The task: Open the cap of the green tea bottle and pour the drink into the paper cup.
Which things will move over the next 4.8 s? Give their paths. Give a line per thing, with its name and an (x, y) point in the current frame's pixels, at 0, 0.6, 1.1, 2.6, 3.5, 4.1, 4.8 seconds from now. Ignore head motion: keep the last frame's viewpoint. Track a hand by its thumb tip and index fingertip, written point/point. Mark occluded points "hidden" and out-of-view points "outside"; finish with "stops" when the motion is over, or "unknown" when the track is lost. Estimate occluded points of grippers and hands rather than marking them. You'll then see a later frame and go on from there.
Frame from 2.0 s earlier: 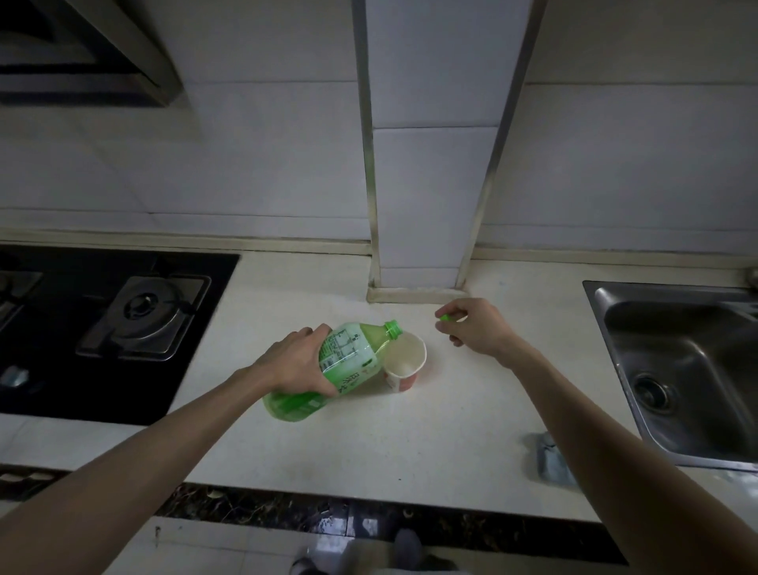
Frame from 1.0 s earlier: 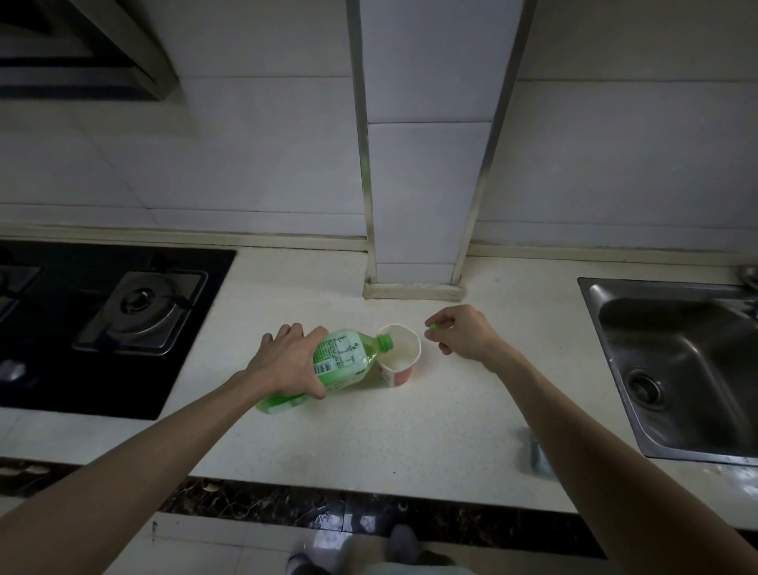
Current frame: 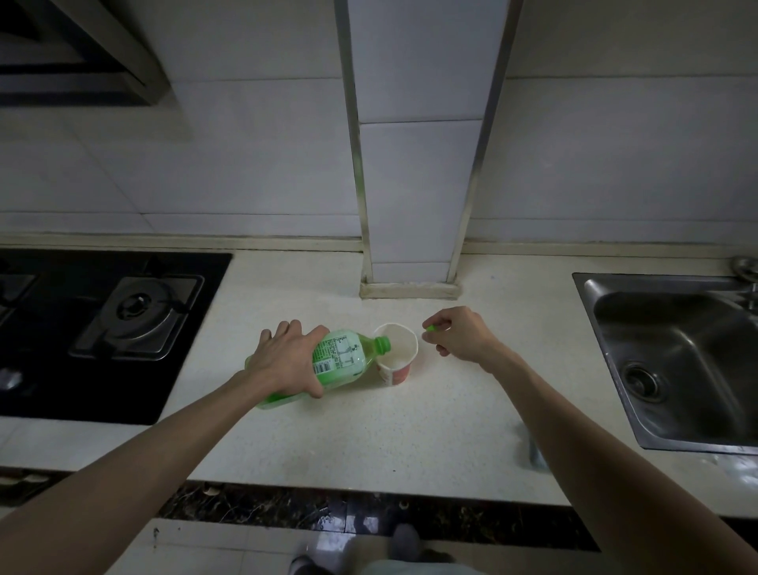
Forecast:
green tea bottle: (320, 365) (316, 364) (317, 362) (315, 359) (311, 360) (319, 357) (273, 374)
green bottle cap: (430, 328) (431, 328) (430, 330) (431, 336) (427, 335) (402, 314) (333, 324)
left hand: (323, 390)/(327, 329) (323, 389)/(325, 328) (322, 388)/(325, 328) (322, 386)/(324, 325) (318, 386)/(321, 324) (323, 387)/(319, 320) (277, 408)/(279, 343)
right hand: (427, 335)/(427, 327) (427, 334)/(428, 326) (427, 336)/(428, 328) (428, 342)/(429, 334) (423, 342)/(423, 335) (400, 321)/(399, 306) (343, 334)/(320, 318)

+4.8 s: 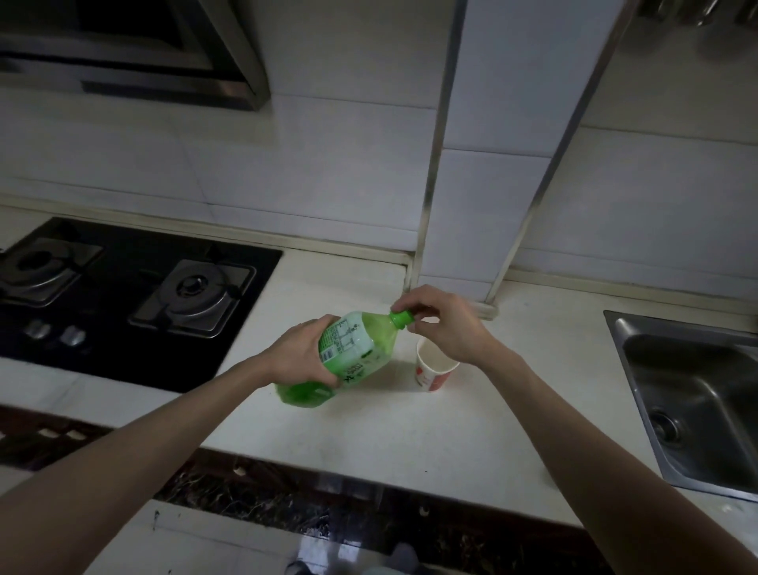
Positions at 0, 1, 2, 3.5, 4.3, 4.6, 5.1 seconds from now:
green tea bottle: (340, 357) (297, 351) (328, 335) (321, 297) (355, 291) (351, 279) (264, 301)
green bottle cap: (405, 318) (354, 289) (385, 281) hidden hidden (379, 218) (247, 224)
left hand: (343, 387)/(346, 331) (290, 380)/(312, 333) (324, 361)/(344, 314) (318, 328)/(335, 274) (361, 322)/(353, 264) (363, 308)/(339, 260) (292, 322)/(242, 294)
right hand: (412, 328)/(395, 310) (345, 255)/(377, 316) (376, 265)/(411, 291) (364, 221)/(399, 259) (400, 222)/(418, 256) (397, 205)/(384, 241) (304, 263)/(294, 273)

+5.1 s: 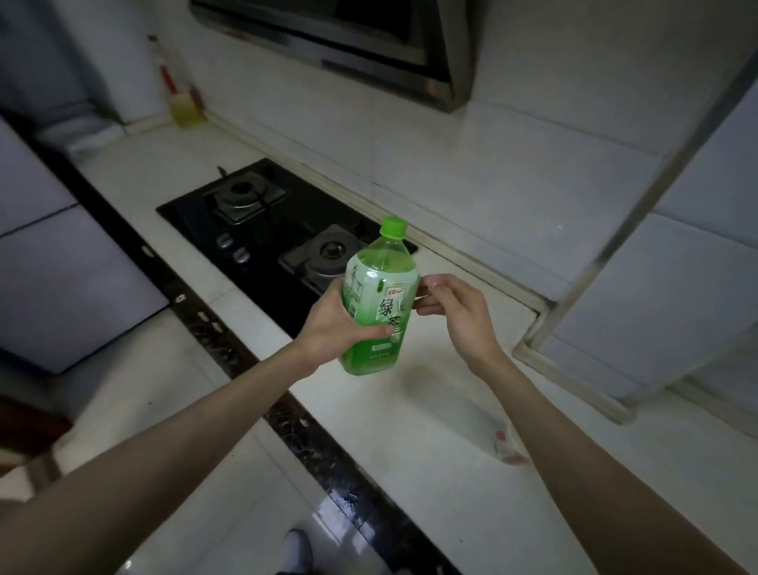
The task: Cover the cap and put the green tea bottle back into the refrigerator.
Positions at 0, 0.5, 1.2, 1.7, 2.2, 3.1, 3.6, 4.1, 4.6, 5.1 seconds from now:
green tea bottle: (379, 302) (188, 314) outside outside outside outside outside outside outside outside
green bottle cap: (394, 226) (173, 226) outside outside outside outside outside outside outside outside
left hand: (395, 334)/(364, 286) (208, 341)/(180, 299) outside outside outside outside outside outside outside outside
right hand: (430, 283)/(416, 288) (233, 287)/(223, 283) outside outside outside outside outside outside outside outside

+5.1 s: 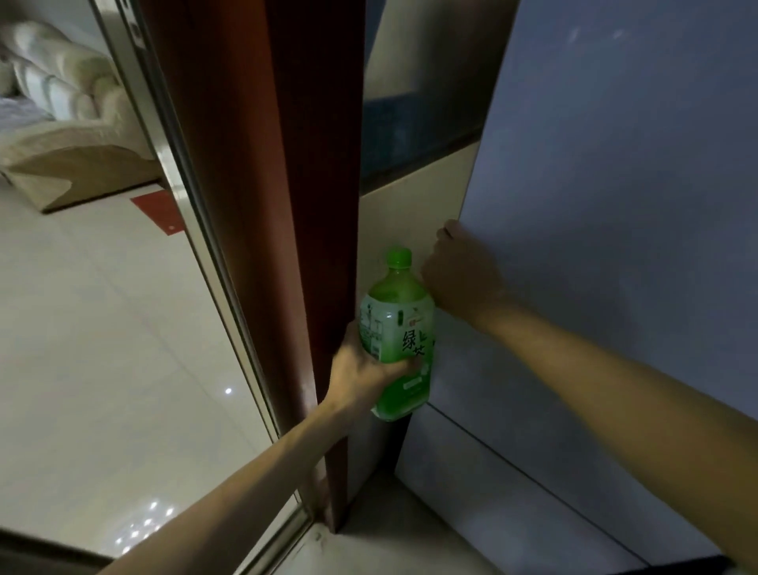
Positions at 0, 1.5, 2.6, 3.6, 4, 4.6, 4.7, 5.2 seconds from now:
green tea bottle: (398, 340) outside hidden hidden outside (655, 240) (662, 206) (702, 115)
green bottle cap: (399, 256) hidden hidden hidden hidden (735, 126) (738, 91) outside
pale lavender refrigerator door: (628, 243) hidden hidden hidden outside stops
left hand: (418, 366)/(378, 325) outside outside outside outside (675, 283)/(641, 267) (687, 256)/(651, 242) (718, 160)/(684, 138)
right hand: (432, 265)/(443, 276) outside outside unknown

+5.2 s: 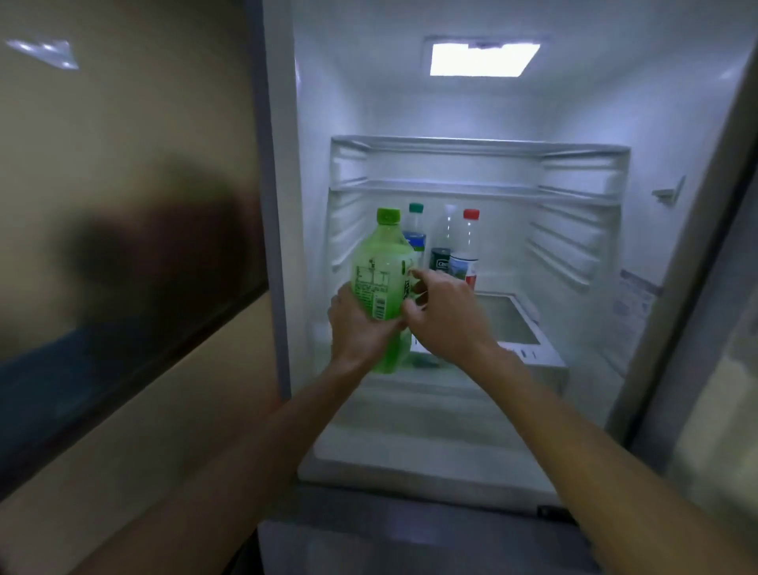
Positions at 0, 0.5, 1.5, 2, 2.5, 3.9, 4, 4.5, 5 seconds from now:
green tea bottle: (384, 292) (390, 277) (377, 256) (380, 248) (381, 250) (379, 257) stops
left hand: (418, 311)/(392, 294) (415, 297)/(377, 279) (387, 277)/(363, 274) (383, 268)/(367, 265) (386, 278)/(364, 272) (432, 507)/(421, 493) (448, 535)/(438, 516) outside unknown
right hand: (408, 298)/(409, 278) (406, 283)/(403, 268) (391, 271)/(388, 251) (390, 263)/(392, 244) (398, 266)/(395, 261) (519, 526)/(521, 534) (525, 555)/(535, 574) outside unknown

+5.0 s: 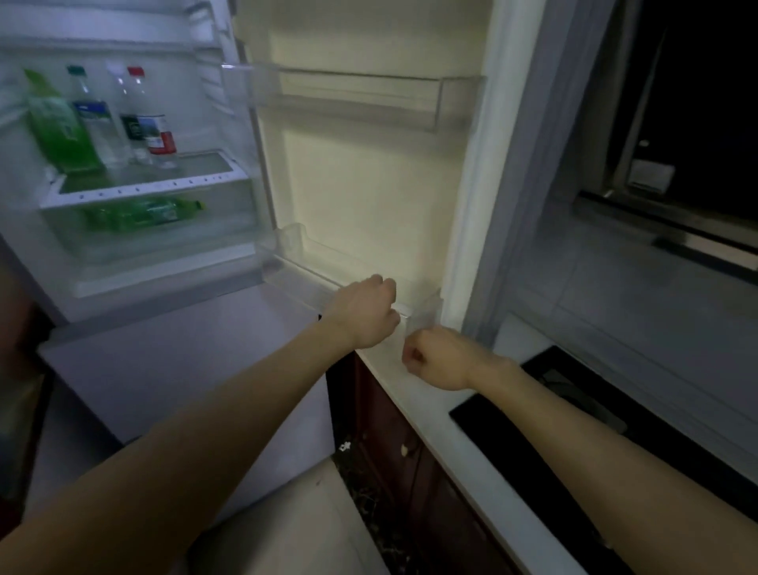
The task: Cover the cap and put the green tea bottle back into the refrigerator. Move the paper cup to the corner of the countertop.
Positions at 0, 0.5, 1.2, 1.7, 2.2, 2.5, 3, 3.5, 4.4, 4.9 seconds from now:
pale lavender refrigerator door: (385, 160) (394, 153) (339, 186) (144, 191) (101, 145) (90, 137) (103, 159) (124, 141) (128, 134) (128, 134)
left hand: (394, 307)/(387, 296) (409, 341)/(405, 318) (269, 354)/(267, 344) (115, 412)/(114, 403) (46, 397)/(45, 398) (7, 386)/outside (2, 341)/outside (23, 313)/(4, 305) (109, 275)/(97, 282) (287, 320)/(268, 323)
right hand: (408, 357)/(412, 366) (524, 279)/(527, 271) (452, 235)/(448, 216) (96, 230)/(88, 222) outside outside (11, 245)/outside (55, 241)/(9, 208) (171, 257)/(181, 261) (340, 323)/(350, 328)

